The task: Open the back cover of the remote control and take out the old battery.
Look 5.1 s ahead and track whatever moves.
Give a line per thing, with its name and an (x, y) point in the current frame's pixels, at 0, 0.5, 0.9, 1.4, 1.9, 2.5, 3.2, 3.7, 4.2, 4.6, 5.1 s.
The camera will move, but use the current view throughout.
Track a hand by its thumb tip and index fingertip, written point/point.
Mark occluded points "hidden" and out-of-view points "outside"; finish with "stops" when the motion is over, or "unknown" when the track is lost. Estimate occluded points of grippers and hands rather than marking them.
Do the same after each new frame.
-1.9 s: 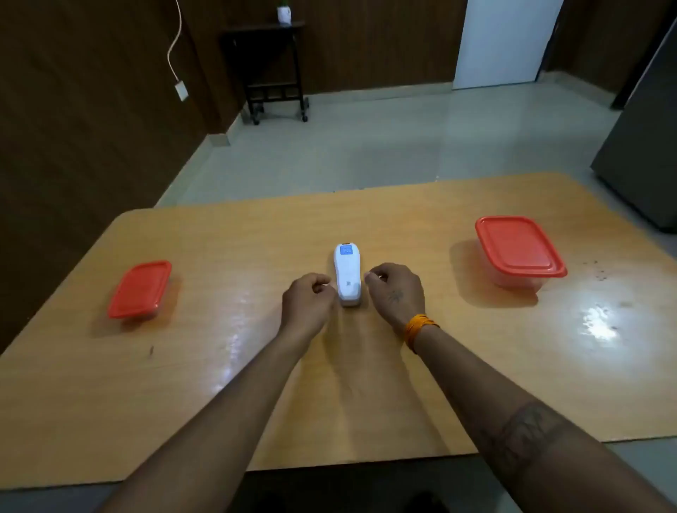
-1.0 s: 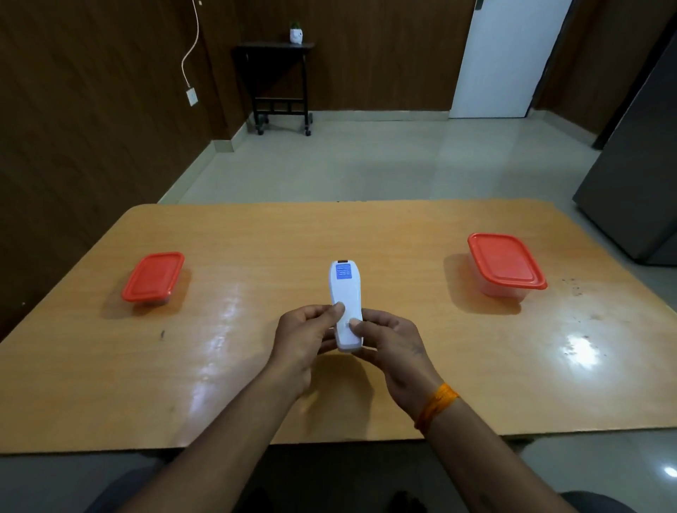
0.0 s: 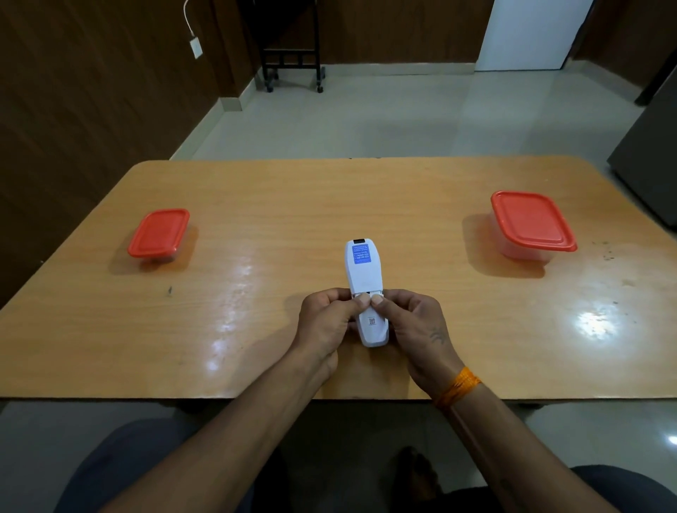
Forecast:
white remote control: (366, 288) (351, 285) (350, 279) (345, 289) (343, 292) (344, 291) (347, 290) (345, 292) (344, 292) stops
white battery cover: (371, 323) (365, 315) (365, 304) (405, 292) (402, 297) (414, 299) stops
blue battery: hidden hidden hidden (344, 306) (344, 306) hidden hidden hidden (335, 291) (333, 289) (330, 288)
left hand: (368, 297)/(366, 294) (351, 279)/(355, 292) (349, 278)/(347, 293) (347, 279)/(334, 298) (338, 286)/(327, 294) (339, 298)/(338, 292) (343, 297)/(340, 291) (331, 288)/(330, 278) (337, 294)/(335, 274) (331, 297)/(341, 284) (330, 298)/(342, 292)
right hand: (373, 295)/(367, 296) (364, 293)/(376, 290) (350, 308)/(367, 286) (392, 297)/(415, 285) (388, 301)/(414, 286) (352, 286)/(357, 290) (354, 286)/(356, 291) (354, 288)/(356, 292) (348, 304)/(347, 289) (343, 304)/(346, 293) (345, 311)/(347, 306)

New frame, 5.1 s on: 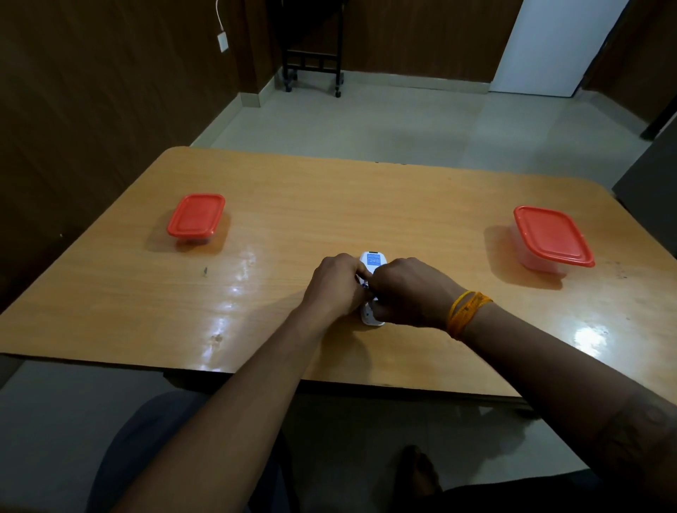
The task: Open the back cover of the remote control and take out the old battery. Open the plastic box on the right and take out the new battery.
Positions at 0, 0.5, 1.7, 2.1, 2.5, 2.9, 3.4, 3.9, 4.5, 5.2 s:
white remote control: (372, 283) (373, 282) (387, 284) stops
blue battery: (363, 281) (365, 284) (419, 287) (491, 315) (495, 316) (494, 318) (493, 321) stops
blue battery: hidden hidden (472, 299) (508, 319) (501, 315) (500, 314) (503, 324) stops
large clear plastic box: (543, 261) (543, 261) (543, 261) (543, 261) (543, 261) (543, 261) (543, 261) (534, 264) (491, 268) (496, 261)
large red lid: (553, 236) (553, 236) (553, 236) (553, 236) (553, 236) (553, 236) (553, 236) (542, 236) (511, 248) (514, 229)
left hand: (363, 291)/(374, 286) (358, 288)/(369, 278) (417, 291)/(416, 285) (484, 315)/(481, 316) (496, 316)/(476, 322) (497, 308)/(479, 302) (546, 270)/(515, 253) (536, 266)/(532, 243) (519, 278)/(471, 228) (521, 278)/(476, 227)
right hand: (379, 303)/(381, 299) (373, 308)/(370, 301) (477, 308)/(476, 303) (513, 325)/(511, 324) (500, 317)/(510, 334) (509, 313)/(513, 326) (574, 291)/(578, 284) (579, 275)/(572, 253) (519, 272)/(526, 260) (548, 238)/(544, 242)

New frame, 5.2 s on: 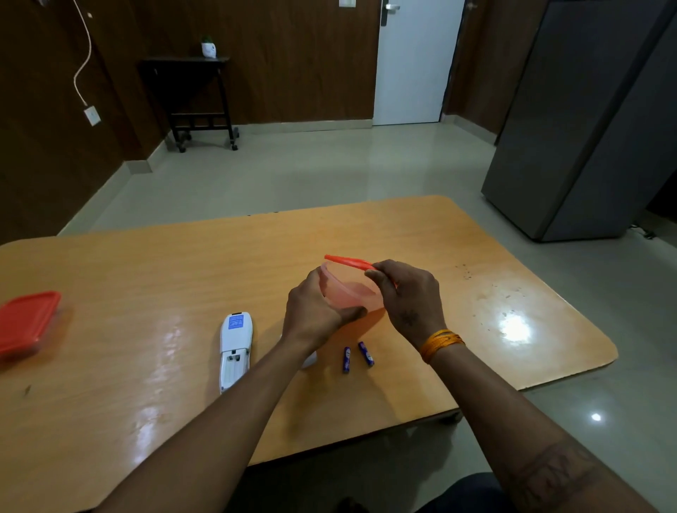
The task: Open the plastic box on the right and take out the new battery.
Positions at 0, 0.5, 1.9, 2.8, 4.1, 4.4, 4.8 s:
blue battery: (346, 360) (346, 360) (347, 358) (335, 285) (341, 290) stops
blue battery: (366, 353) (366, 353) (366, 353) (365, 268) (363, 288) stops
large red lid: (352, 262) (367, 246) (410, 324) (410, 336) (416, 330) (417, 331) (419, 319)
left hand: (366, 307)/(324, 266) (364, 310)/(325, 273) (354, 360)/(344, 360) (331, 290)/(326, 295) (407, 350)/(390, 340) (407, 351)/(389, 337) (403, 336)/(385, 316)
right hand: (372, 267)/(375, 269) (395, 264)/(398, 262) (401, 330)/(405, 326) (370, 274)/(374, 274) (437, 328)/(447, 347) (441, 331)/(448, 337) (438, 318)/(438, 326)

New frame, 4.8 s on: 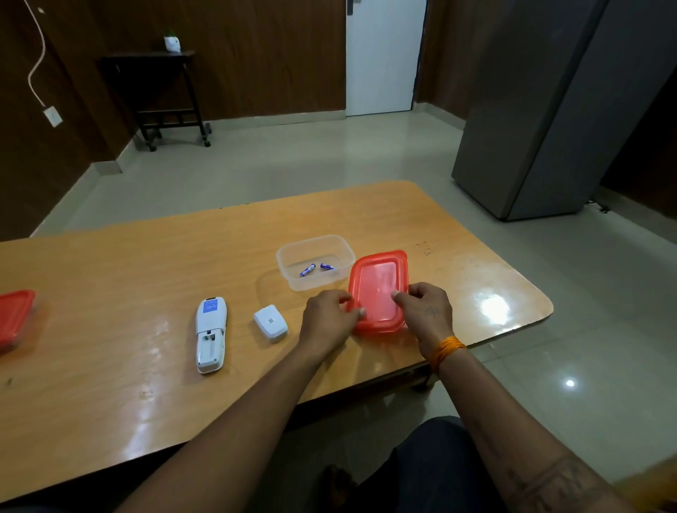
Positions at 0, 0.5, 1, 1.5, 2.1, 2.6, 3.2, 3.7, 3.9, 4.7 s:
large clear plastic box: (315, 262) (315, 262) (315, 262) (315, 262) (308, 272) (313, 281) (311, 306) (311, 314) (312, 315) (359, 257)
large red lid: (379, 291) (330, 254) (312, 253) (314, 255) (318, 260) (323, 271) (320, 296) (319, 302) (319, 303) (360, 246)
left hand: (364, 306)/(349, 291) (293, 252)/(289, 250) (276, 254)/(273, 253) (283, 253)/(280, 258) (281, 266)/(284, 268) (317, 264)/(307, 276) (293, 262)/(297, 306) (288, 241)/(296, 286) (287, 245)/(295, 291) (334, 243)/(333, 259)
right hand: (395, 288)/(396, 296) (362, 273)/(359, 261) (344, 244)/(348, 246) (347, 247)/(347, 249) (337, 251)/(355, 255) (345, 246)/(345, 260) (347, 251)/(332, 280) (333, 246)/(335, 286) (328, 244)/(332, 287) (385, 243)/(384, 254)

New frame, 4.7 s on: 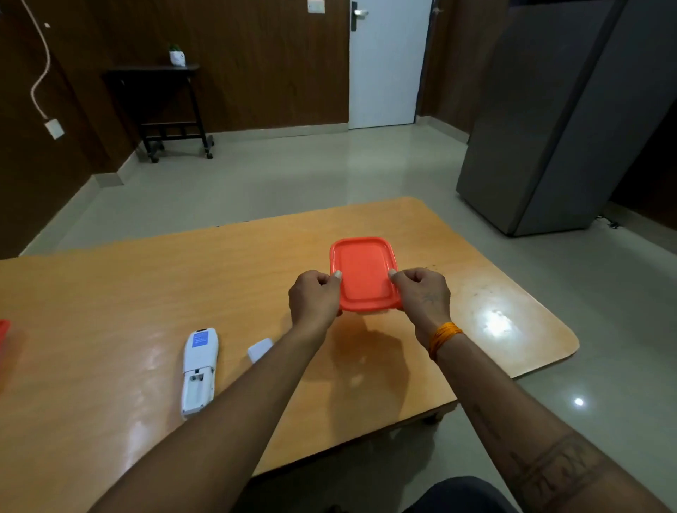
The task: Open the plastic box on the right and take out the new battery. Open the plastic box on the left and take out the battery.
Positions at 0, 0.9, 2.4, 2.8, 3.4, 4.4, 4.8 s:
large clear plastic box: (365, 290) (413, 217) (399, 215) (399, 215) hidden hidden hidden
large red lid: (365, 274) (411, 200) (400, 201) (400, 201) hidden hidden hidden
small red lid: (3, 330) (3, 330) (3, 330) (3, 330) (3, 330) outside outside
left hand: (336, 270)/(335, 288) (411, 210)/(399, 211) (221, 284)/(235, 281) (14, 364)/(29, 359) outside outside outside
right hand: (392, 271)/(391, 283) (421, 208)/(423, 208) (275, 274)/(264, 274) (103, 340)/(90, 344) outside outside outside

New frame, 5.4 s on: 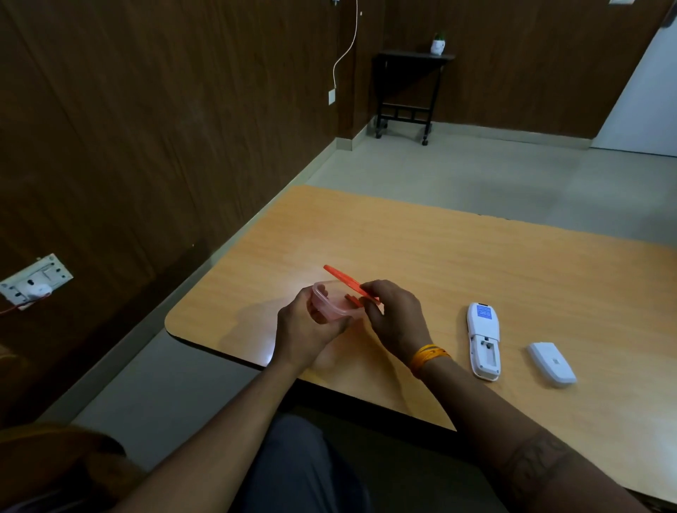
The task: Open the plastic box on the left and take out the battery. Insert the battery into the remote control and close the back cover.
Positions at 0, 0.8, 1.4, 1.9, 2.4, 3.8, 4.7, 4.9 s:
white remote control: (483, 340) (483, 340) (483, 340) (483, 340) (483, 340) (506, 343) (527, 342) (527, 342)
small clear plastic box: (337, 301) (332, 293) (324, 293) stops
small red lid: (348, 281) (391, 308) (390, 317) stops
red battery: (354, 300) (354, 300) hidden hidden (331, 275) (487, 351) (491, 344) hidden
left hand: (356, 318)/(324, 287) (337, 316)/(295, 295) (334, 314)/(285, 290) (332, 315)/(286, 288) (328, 315)/(286, 290) (491, 370)/(469, 336) (471, 388)/(445, 346) (425, 389)/(407, 353)
right hand: (367, 300)/(362, 288) (412, 292)/(416, 292) (345, 284)/(347, 280) (350, 280)/(345, 281) (337, 280)/(335, 272) (485, 342)/(488, 340) (477, 337)/(482, 329) (437, 312)/(439, 301)

